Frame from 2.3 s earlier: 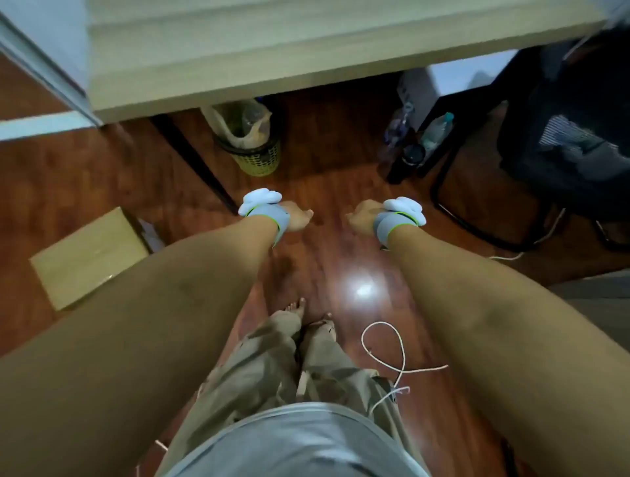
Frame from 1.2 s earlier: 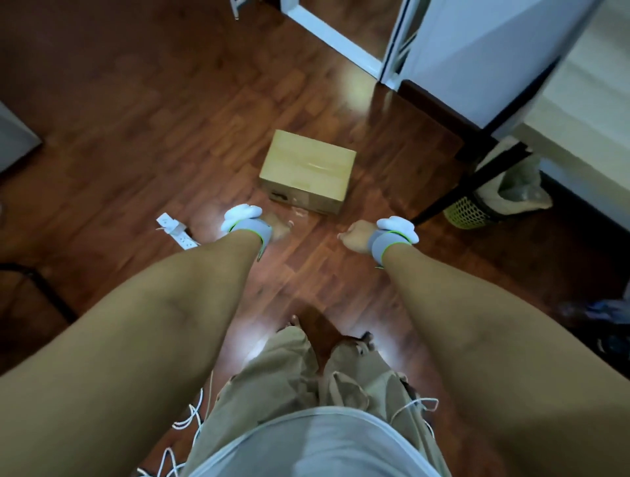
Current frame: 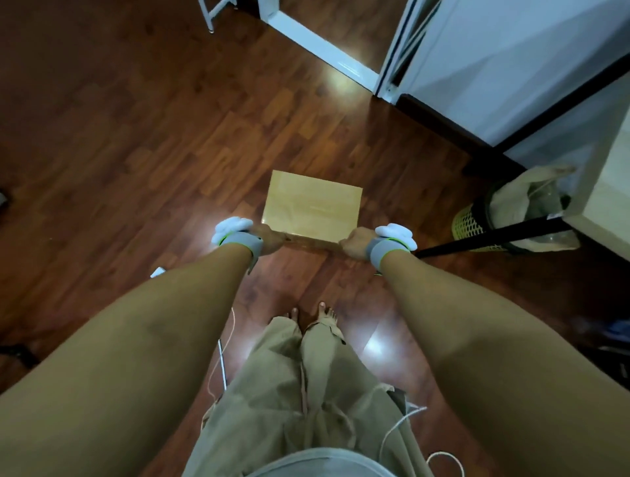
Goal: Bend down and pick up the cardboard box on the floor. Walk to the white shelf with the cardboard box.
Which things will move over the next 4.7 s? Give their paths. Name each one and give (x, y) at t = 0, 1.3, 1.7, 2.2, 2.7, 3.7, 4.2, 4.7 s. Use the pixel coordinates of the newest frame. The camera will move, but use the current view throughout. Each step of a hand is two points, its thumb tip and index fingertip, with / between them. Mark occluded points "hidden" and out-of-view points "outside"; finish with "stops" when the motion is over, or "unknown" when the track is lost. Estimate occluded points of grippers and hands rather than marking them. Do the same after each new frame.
taped brown cardboard box: (312, 209) (312, 209) (312, 207) (311, 208) (311, 192) (306, 140) (225, 83) outside
left hand: (285, 233)/(261, 236) (287, 194)/(268, 193) (288, 191)/(267, 194) (283, 191)/(268, 197) (271, 166)/(252, 178) (212, 72)/(170, 122) (100, 10)/(82, 87) outside
right hand: (340, 240)/(352, 247) (344, 208)/(359, 213) (339, 204)/(351, 204) (339, 204)/(349, 203) (353, 180)/(365, 182) (388, 72)/(402, 100) outside/(323, 21) outside

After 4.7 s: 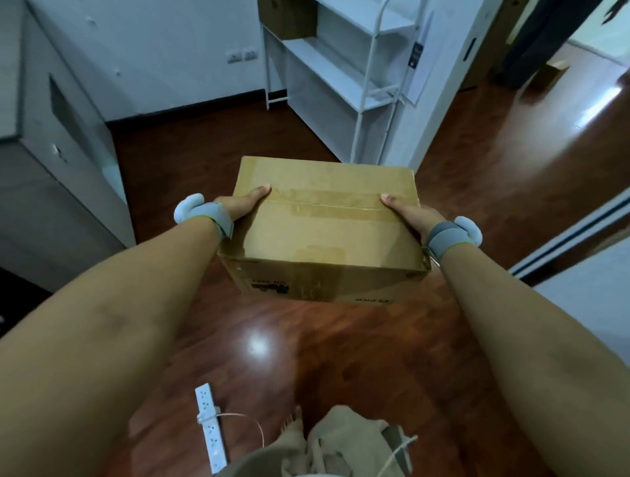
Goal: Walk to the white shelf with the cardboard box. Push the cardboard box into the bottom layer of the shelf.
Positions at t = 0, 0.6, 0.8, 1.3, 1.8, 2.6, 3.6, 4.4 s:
taped brown cardboard box: (324, 228) (286, 138) (274, 120) (234, 86) (225, 65) (242, 40) (294, 46) (317, 46)
left hand: (274, 180)/(236, 209) (240, 100)/(211, 136) (229, 85)/(203, 122) (193, 49)/(174, 84) (189, 32)/(173, 60) (217, 4)/(206, 33) (292, 11)/(288, 34) (314, 14)/(307, 35)
right hand: (379, 190)/(395, 203) (319, 97)/(334, 121) (304, 81)/(317, 100) (259, 51)/(275, 72) (246, 33)/(262, 54) (264, 17)/(276, 37) (317, 29)/(329, 54) (340, 29)/(350, 55)

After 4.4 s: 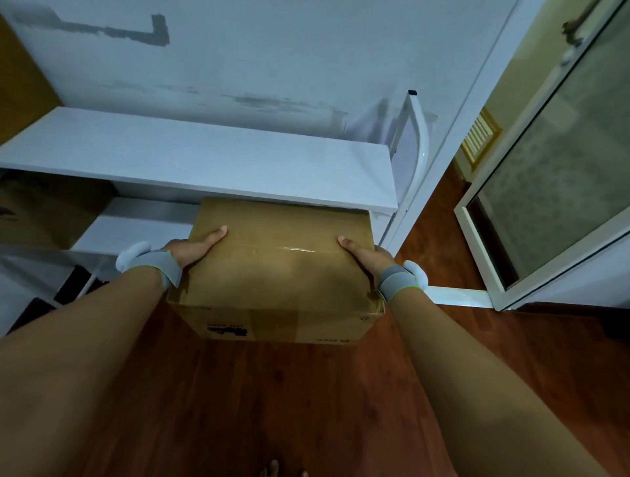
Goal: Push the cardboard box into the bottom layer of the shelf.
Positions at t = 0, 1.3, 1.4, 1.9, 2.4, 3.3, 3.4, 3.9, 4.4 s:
taped brown cardboard box: (280, 269) (284, 252) (285, 252) (284, 250) (286, 251) (290, 242) (291, 241) (296, 236) (298, 232)
left hand: (229, 225)/(204, 249) (244, 211)/(218, 223) (245, 211)/(218, 223) (243, 208)/(211, 220) (237, 210)/(211, 224) (247, 246)/(211, 226) (248, 243)/(213, 223) (254, 230)/(221, 211) (262, 221)/(230, 204)
right hand: (338, 234)/(356, 247) (337, 208)/(361, 226) (339, 208)/(364, 226) (297, 267)/(346, 233) (312, 278)/(370, 246) (326, 257)/(379, 228) (327, 253)/(381, 226) (329, 241)/(379, 218) (333, 233)/(375, 216)

